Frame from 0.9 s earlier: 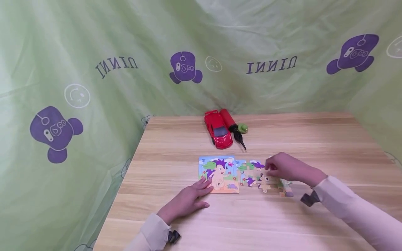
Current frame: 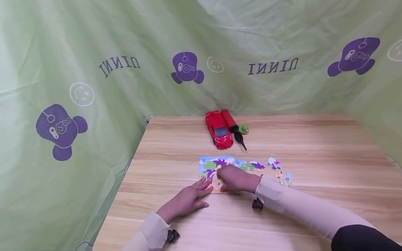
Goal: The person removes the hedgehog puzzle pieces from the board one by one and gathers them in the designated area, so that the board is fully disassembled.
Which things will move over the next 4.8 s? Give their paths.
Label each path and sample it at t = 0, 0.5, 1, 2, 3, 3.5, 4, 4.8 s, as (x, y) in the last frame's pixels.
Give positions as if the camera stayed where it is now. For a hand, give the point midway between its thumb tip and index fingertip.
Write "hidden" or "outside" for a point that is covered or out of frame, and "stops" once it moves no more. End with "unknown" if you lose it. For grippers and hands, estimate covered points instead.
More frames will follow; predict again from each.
peach hedgehog body puzzle piece: (217, 184) (218, 183) (246, 183) (263, 198) stops
right hand: (222, 187) (222, 183) (248, 179) (253, 186) (211, 183) (208, 181) (208, 184) (207, 178)

